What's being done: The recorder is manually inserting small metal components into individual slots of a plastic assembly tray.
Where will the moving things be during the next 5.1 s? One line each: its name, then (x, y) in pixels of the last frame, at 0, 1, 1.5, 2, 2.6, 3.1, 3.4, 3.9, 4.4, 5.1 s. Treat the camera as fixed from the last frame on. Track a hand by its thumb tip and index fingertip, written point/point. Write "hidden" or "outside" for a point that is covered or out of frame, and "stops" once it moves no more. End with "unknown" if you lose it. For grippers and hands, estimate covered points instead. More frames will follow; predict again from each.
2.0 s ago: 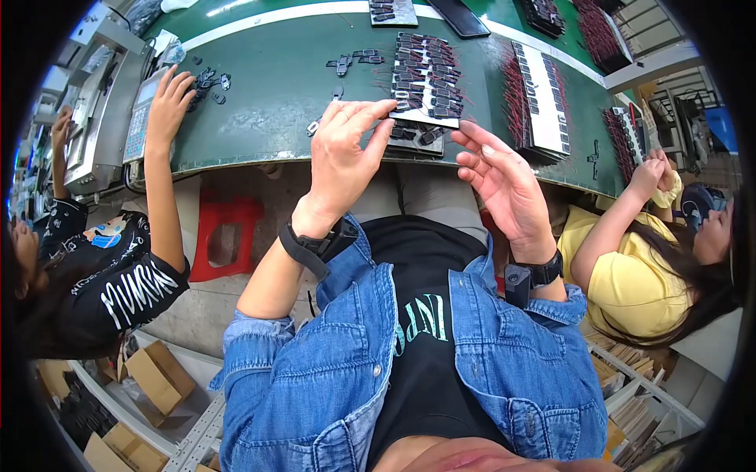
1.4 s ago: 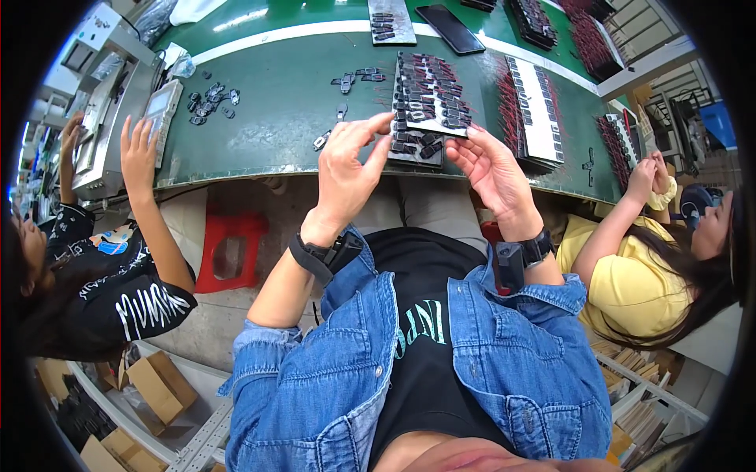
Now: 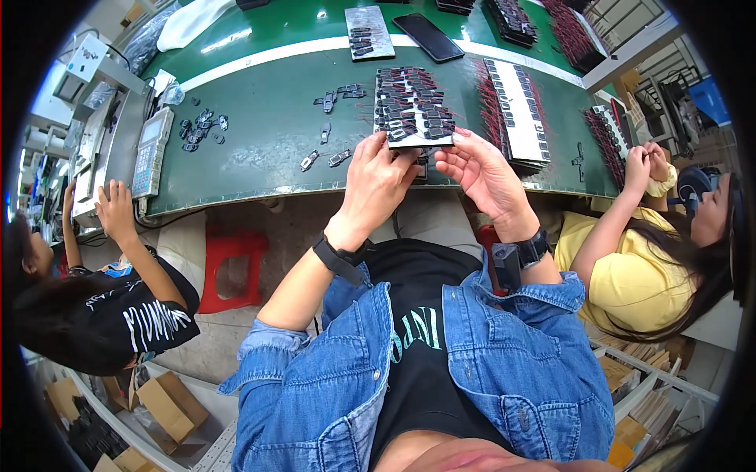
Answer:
small black wired component: (339, 158) (346, 154) (365, 162) (388, 170) hidden hidden hidden hidden hidden hidden
small black wired component: (310, 160) (310, 160) (310, 160) (310, 160) (314, 159) (381, 166) hidden hidden hidden hidden
left hand: (414, 169)/(415, 155) (340, 164)/(334, 155) (414, 181)/(413, 168) (391, 187)/(390, 175) (311, 170)/(304, 160) (378, 181)/(378, 167) (374, 184)/(377, 173) (379, 183)/(380, 171) (389, 179)/(385, 161) (343, 150)/(340, 144)

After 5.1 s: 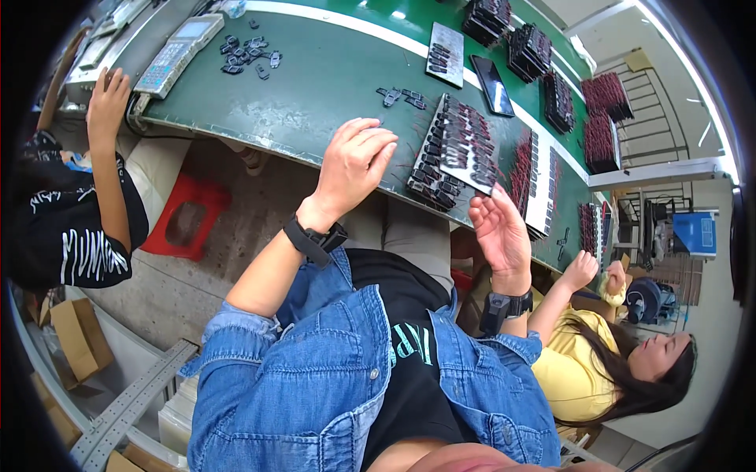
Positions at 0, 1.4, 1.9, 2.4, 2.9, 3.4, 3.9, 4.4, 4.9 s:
stack of metal trays filled with black wired components: (467, 144) (454, 154) (457, 153) (459, 153) (463, 151) (444, 123) (438, 84) (423, 101) (423, 133)
left hand: (393, 146)/(392, 139) (402, 199)/(413, 164) (396, 198)/(397, 160) (398, 189)/(396, 158) (407, 171)/(401, 154) (406, 123)/(405, 123) (390, 87)/(392, 86) (346, 111)/(363, 107) (334, 120)/(347, 114)
right hand: (502, 192)/(492, 181) (472, 232)/(463, 206) (461, 233)/(458, 203) (457, 238)/(454, 198) (479, 240)/(464, 198) (502, 222)/(494, 197) (497, 211)/(488, 194) (519, 167)/(497, 144) (501, 144)/(480, 132)

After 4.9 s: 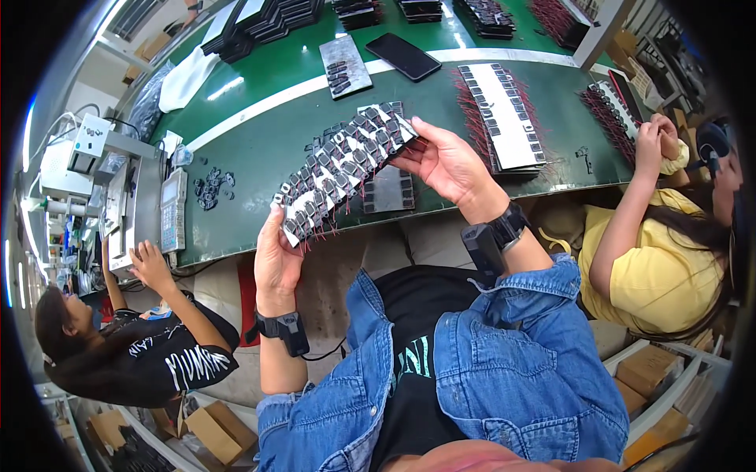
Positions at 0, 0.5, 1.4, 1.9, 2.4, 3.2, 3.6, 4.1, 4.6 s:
stack of metal trays filled with black wired components: (344, 166) (348, 163) (362, 152) (369, 157) (369, 155) (415, 146) (413, 152) (410, 160) (403, 163)
small black wired component: hidden hidden hidden hidden hidden (308, 179) (302, 173) (287, 188) (305, 182)
left hand: (276, 208)/(289, 193) (277, 201)/(286, 190) (291, 188)/(297, 181) (305, 188)/(302, 186) (308, 185)/(306, 182) (298, 186)/(296, 177) (296, 180)/(297, 171) (276, 183)/(290, 177) (296, 187)/(304, 179)
right hand: (418, 117)/(393, 122) (420, 129)/(398, 126) (428, 131)/(411, 123) (435, 134)/(417, 127) (448, 125)/(426, 121) (460, 111)/(443, 106) unknown

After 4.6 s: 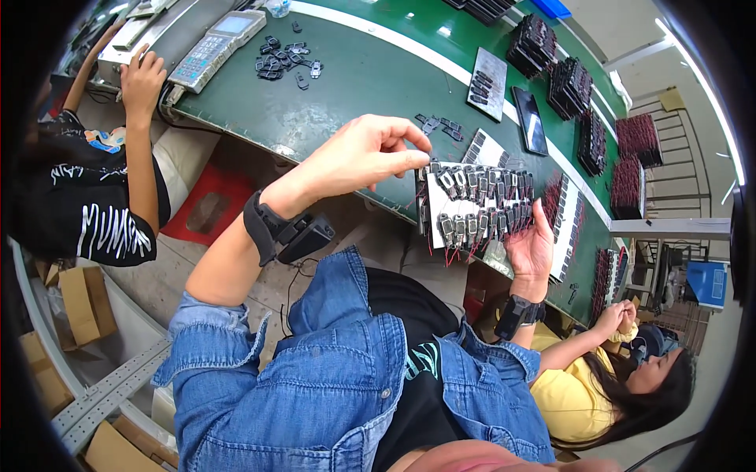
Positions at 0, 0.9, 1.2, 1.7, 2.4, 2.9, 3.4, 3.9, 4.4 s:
stack of metal trays filled with black wired components: (481, 204) (452, 181) (433, 162) (397, 116) (403, 123) (347, 170) (349, 178) (349, 176) (349, 169)
small black plastic housing: (427, 164) (427, 164) (427, 164) (427, 164) (427, 164) (427, 164) (410, 157) (392, 126) (427, 104)
left hand: (423, 162)/(424, 156) (418, 156)/(408, 125) (383, 145)/(382, 114) (344, 121)/(345, 91) (352, 131)/(365, 124) (320, 191)/(327, 175) (324, 199)/(329, 186) (323, 201)/(330, 188) (329, 193)/(333, 181)
right hand: (540, 202)/(526, 185) (527, 184)/(511, 168) (504, 168)/(488, 155) (442, 125)/(448, 107) (461, 83)/(446, 84) (429, 157)/(436, 146) (421, 165)/(424, 154) (404, 134)/(400, 123) (439, 116)/(436, 107)

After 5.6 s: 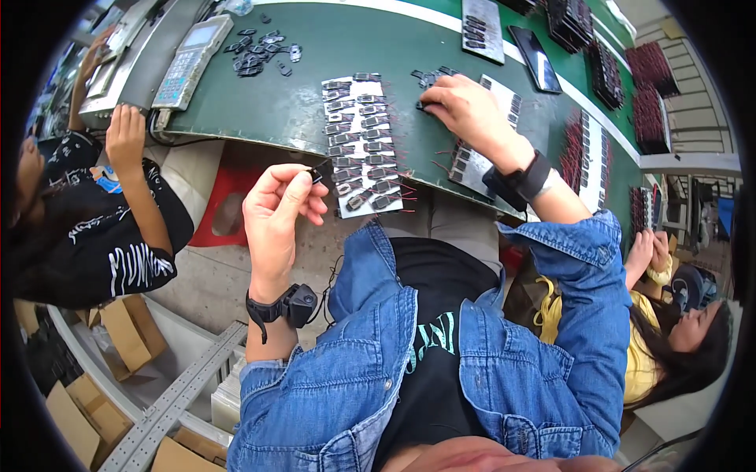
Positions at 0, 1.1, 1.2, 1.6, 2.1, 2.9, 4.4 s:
stack of metal trays filled with black wired components: (361, 144) (361, 144) (361, 144) (361, 144) (361, 144) (369, 147) (617, 73)
small black wired component: (319, 172) (294, 131) (292, 127) (296, 134) (291, 109) (291, 108) (308, 97)
small black wired component: (423, 105) (361, 77) (362, 78) (362, 78) (362, 78) hidden hidden
right hand: (433, 105)/(424, 97) (374, 77)/(369, 68) (374, 69)/(369, 61) (372, 78)/(365, 66) (413, 253)/(395, 254) (408, 189)/(391, 176) (626, 92)/(621, 91)

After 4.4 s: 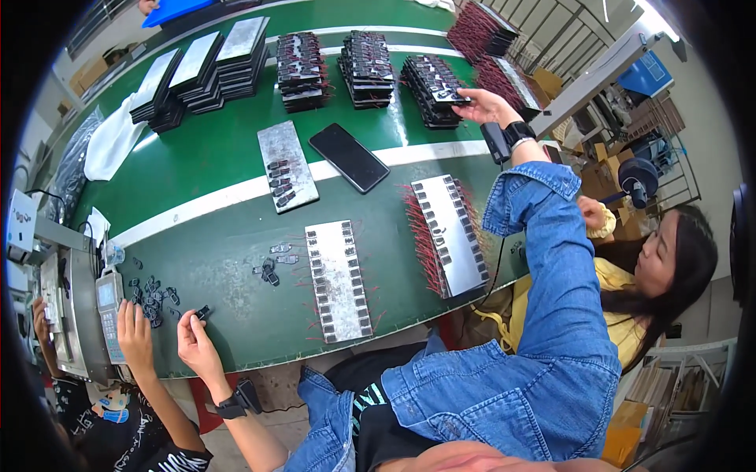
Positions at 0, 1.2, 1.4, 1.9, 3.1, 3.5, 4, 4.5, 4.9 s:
stack of metal trays filled with black wired components: (435, 81) (414, 125) stops
small black wired component: (202, 313) (204, 309) (203, 307) (204, 304) (260, 302) (303, 312) (317, 317) (320, 319) (319, 324)
left hand: (193, 317)/(194, 312) (194, 315)/(194, 308) (195, 310)/(194, 303) (196, 310)/(196, 303) (249, 312)/(251, 307) (295, 316)/(298, 313) (305, 318)/(311, 311) (310, 320)/(315, 316) (309, 322)/(314, 318)
right hand: (456, 90)/(453, 92) (485, 49)/(481, 58) (386, 106)/(388, 121) (313, 199)/(311, 193) (287, 239)/(279, 230) (312, 315)/(309, 309) (326, 315)/(324, 310) (328, 322)/(323, 311) (333, 324)/(323, 319)

